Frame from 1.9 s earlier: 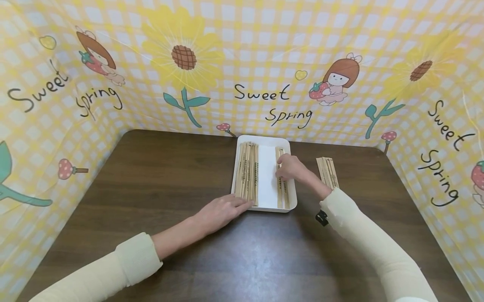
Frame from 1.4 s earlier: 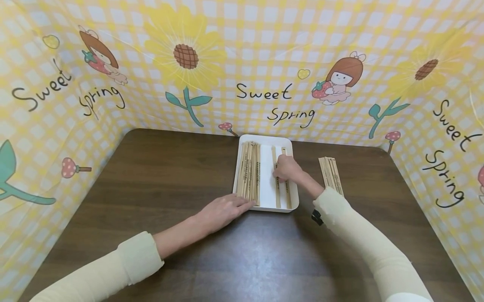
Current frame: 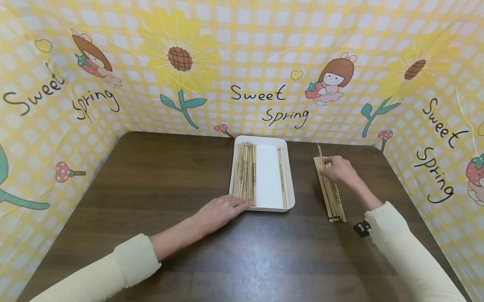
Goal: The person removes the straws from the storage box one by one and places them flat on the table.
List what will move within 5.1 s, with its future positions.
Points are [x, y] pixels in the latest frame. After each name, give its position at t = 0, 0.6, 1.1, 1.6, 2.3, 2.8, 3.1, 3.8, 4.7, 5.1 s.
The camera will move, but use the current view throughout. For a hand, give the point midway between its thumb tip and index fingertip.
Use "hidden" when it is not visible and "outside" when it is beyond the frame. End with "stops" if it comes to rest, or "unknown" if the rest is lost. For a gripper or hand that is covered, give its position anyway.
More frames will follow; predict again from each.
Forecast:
paper-wrapped straw: [326, 175] [336, 185] [337, 188] [339, 191] hidden hidden hidden hidden hidden hidden
paper-wrapped straw: [283, 177] [283, 177] [283, 177] [283, 177] [283, 177] [277, 177] [272, 177] [286, 168] [337, 183] [338, 186]
right hand: [315, 167] [326, 176] [325, 177] [304, 165] [269, 163] [268, 171] [266, 173] [275, 159] [328, 172] [326, 176]

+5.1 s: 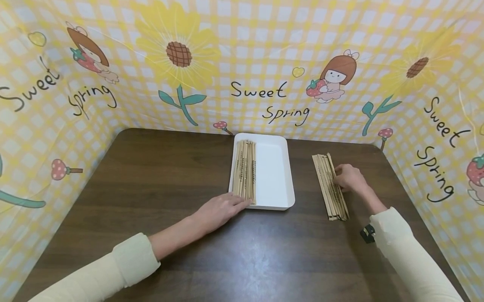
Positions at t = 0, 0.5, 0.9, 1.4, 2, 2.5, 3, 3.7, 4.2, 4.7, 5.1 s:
paper-wrapped straw: hidden hidden hidden [254, 173] [254, 173] [254, 173] [257, 173] [283, 164] [322, 172] [338, 183] [341, 185]

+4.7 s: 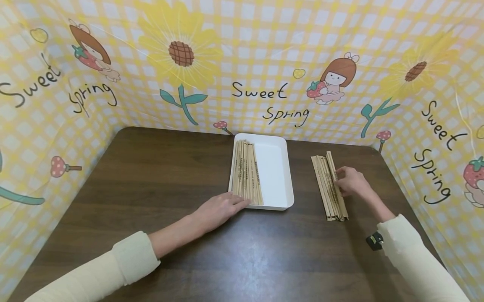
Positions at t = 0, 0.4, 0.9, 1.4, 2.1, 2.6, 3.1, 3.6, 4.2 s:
paper-wrapped straw: hidden hidden hidden [257, 173] [257, 173] [260, 174] [266, 169] [301, 166] [339, 182]
right hand: [327, 176] [328, 179] [327, 179] [299, 162] [253, 169] [252, 171] [258, 167] [292, 160] [327, 176]

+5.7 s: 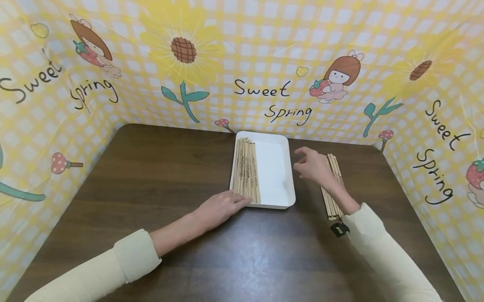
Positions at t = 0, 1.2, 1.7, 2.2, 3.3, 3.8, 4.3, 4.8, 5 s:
paper-wrapped straw: [256, 172] [256, 172] [261, 169] [290, 167] [340, 181] [345, 187] stops
right hand: [287, 159] [247, 172] [251, 167] [278, 160] [329, 175] [332, 179] [333, 179] [333, 174] [319, 173]

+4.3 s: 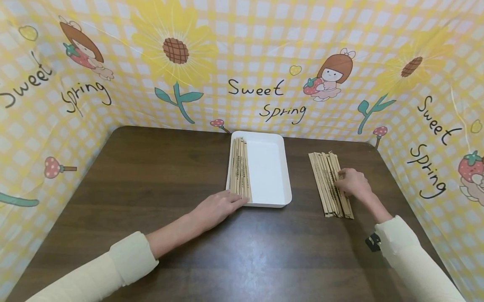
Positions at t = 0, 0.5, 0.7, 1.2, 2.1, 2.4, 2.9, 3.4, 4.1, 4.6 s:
left hand: [233, 201] [233, 201] [233, 201] [233, 201] [234, 200] [234, 201] [237, 198] [234, 176] [231, 167] [234, 164]
right hand: [329, 177] [328, 172] [315, 171] [282, 182] [268, 201] stops

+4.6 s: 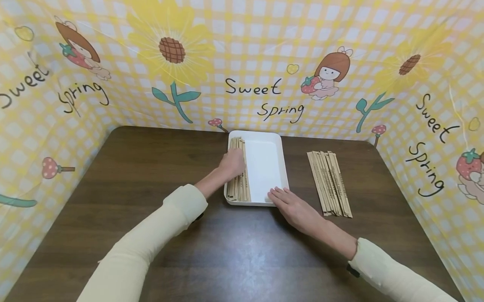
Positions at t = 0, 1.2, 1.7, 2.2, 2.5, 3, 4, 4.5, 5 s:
paper-wrapped straw: [242, 169] [244, 163] [214, 164] [190, 173] stops
left hand: [232, 163] [234, 161] [210, 158] [185, 169] [182, 171] [186, 164] [235, 167] [241, 171] [243, 173]

